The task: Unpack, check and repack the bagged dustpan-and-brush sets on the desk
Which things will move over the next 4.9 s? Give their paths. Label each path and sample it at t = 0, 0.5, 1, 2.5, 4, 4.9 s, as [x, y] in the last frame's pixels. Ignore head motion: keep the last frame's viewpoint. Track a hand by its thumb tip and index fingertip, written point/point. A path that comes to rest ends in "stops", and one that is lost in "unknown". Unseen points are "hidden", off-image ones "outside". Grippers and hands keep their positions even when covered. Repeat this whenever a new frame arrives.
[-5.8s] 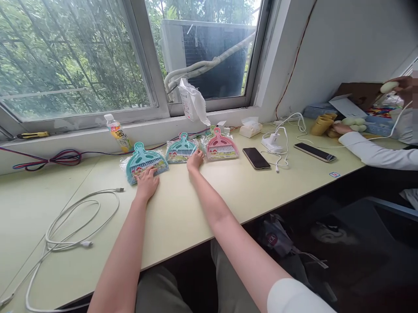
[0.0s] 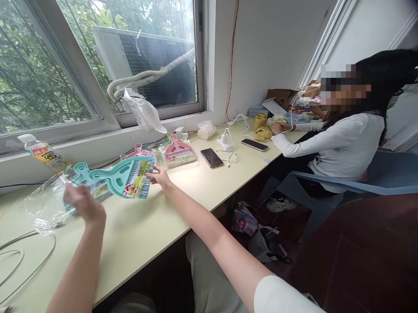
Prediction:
teal dustpan: [127, 177] [112, 185] [112, 185] hidden [153, 202] [157, 198]
teal hand brush: [129, 177] [119, 185] [119, 185] hidden [153, 204] [156, 202]
colorful paper label strip: [140, 179] [163, 181] [191, 181] [207, 177] stops
right hand: [142, 174]/[146, 169] [170, 177]/[164, 169] [175, 171]/[174, 159] unknown

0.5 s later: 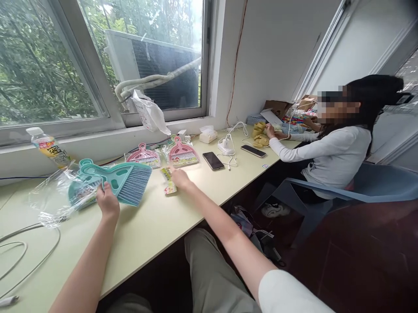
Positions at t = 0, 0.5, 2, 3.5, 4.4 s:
teal dustpan: [119, 182] [120, 182] hidden [158, 201] [161, 197]
teal hand brush: [126, 183] [127, 182] hidden [157, 202] [160, 201]
colorful paper label strip: [168, 181] [196, 181] [212, 179] stops
left hand: [109, 183]/[114, 182] [106, 184]/[103, 179] unknown
right hand: [174, 177]/[169, 170] [180, 172]/[180, 160] unknown

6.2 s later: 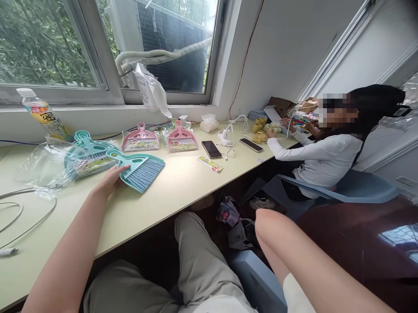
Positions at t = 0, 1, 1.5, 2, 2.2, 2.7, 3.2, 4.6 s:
teal dustpan: [137, 170] [138, 172] [139, 172] [142, 170] [144, 169] [141, 167] [135, 163] [140, 158]
teal hand brush: [140, 170] [141, 173] [143, 173] [145, 171] [147, 170] [145, 168] [138, 164] [142, 157]
colorful paper label strip: [210, 163] [210, 163] [210, 163] [210, 163] [210, 163] [192, 193] [155, 143] [152, 156]
left hand: [134, 167]/[131, 166] [134, 169]/[132, 166] [134, 168]/[132, 166] [136, 171]/[136, 166] [137, 174]/[137, 165] [136, 168]/[136, 163] [133, 164]/[132, 159] [101, 157]/[101, 159]

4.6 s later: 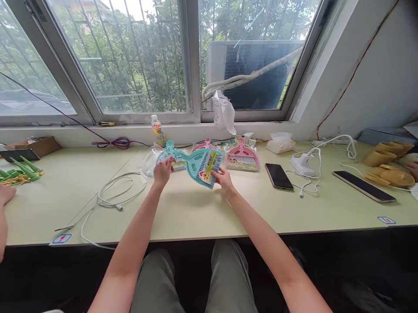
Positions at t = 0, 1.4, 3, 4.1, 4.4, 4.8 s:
teal dustpan: [200, 166] [205, 164] [213, 161] [202, 170] [199, 172] [212, 157]
teal hand brush: [202, 165] [206, 164] [214, 161] [203, 168] [201, 170] [214, 157]
clear plastic bag: [150, 165] [163, 163] [180, 154] [193, 169] [195, 172] [211, 158]
colorful paper label strip: [209, 167] [214, 165] [221, 163] [209, 170] [208, 171] [219, 162]
left hand: [175, 159]/[175, 161] [180, 172]/[179, 169] [178, 161]/[172, 157] [180, 159]/[177, 156] unknown
right hand: [209, 170]/[211, 168] [214, 170]/[215, 167] [218, 167]/[221, 166] [209, 173]/[211, 169] [207, 176]/[209, 171] [216, 166]/[220, 164]

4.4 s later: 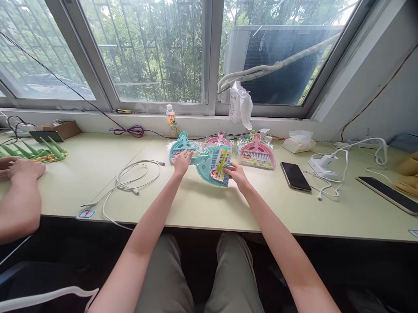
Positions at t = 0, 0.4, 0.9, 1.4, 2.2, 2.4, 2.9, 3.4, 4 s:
teal dustpan: [211, 164] [226, 151] [224, 152] [225, 156] [221, 155] [224, 152] [219, 155] [208, 157] [215, 156]
teal hand brush: [213, 163] [228, 151] [226, 152] [225, 157] [222, 156] [225, 153] [219, 156] [209, 157] [216, 157]
clear plastic bag: [208, 163] [225, 151] [224, 153] [225, 158] [221, 156] [225, 154] [219, 158] [208, 159] [215, 158]
colorful paper label strip: [221, 163] [233, 155] [229, 158] [227, 167] [225, 164] [227, 160] [222, 165] [208, 163] [216, 166]
right hand: [219, 169]/[222, 164] [229, 160]/[233, 158] [226, 162]/[231, 159] [238, 157]/[241, 158] [230, 161]/[233, 159] [231, 161]/[236, 159] [226, 164]/[227, 163] [226, 162]/[225, 161] [230, 163]/[230, 159]

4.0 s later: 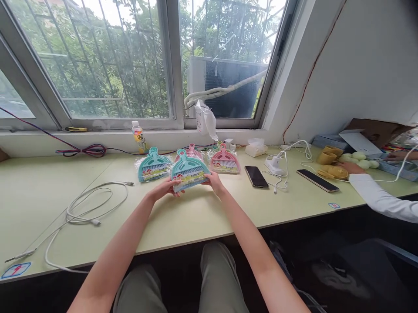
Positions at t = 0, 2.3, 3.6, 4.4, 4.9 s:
teal dustpan: [188, 170] [148, 166] [159, 158] stops
teal hand brush: [189, 170] [152, 168] [160, 160] stops
clear plastic bag: [188, 171] [151, 168] [159, 160] stops
colorful paper label strip: [190, 178] [160, 174] [163, 169] [163, 169] hidden
bagged pink dustpan-and-brush set: [224, 160] [224, 160] [224, 160] [223, 162] [180, 169]
right hand: [203, 174]/[202, 170] [178, 170]/[178, 167] [235, 165]/[239, 161] [239, 167]/[238, 164] [195, 162]/[194, 159]

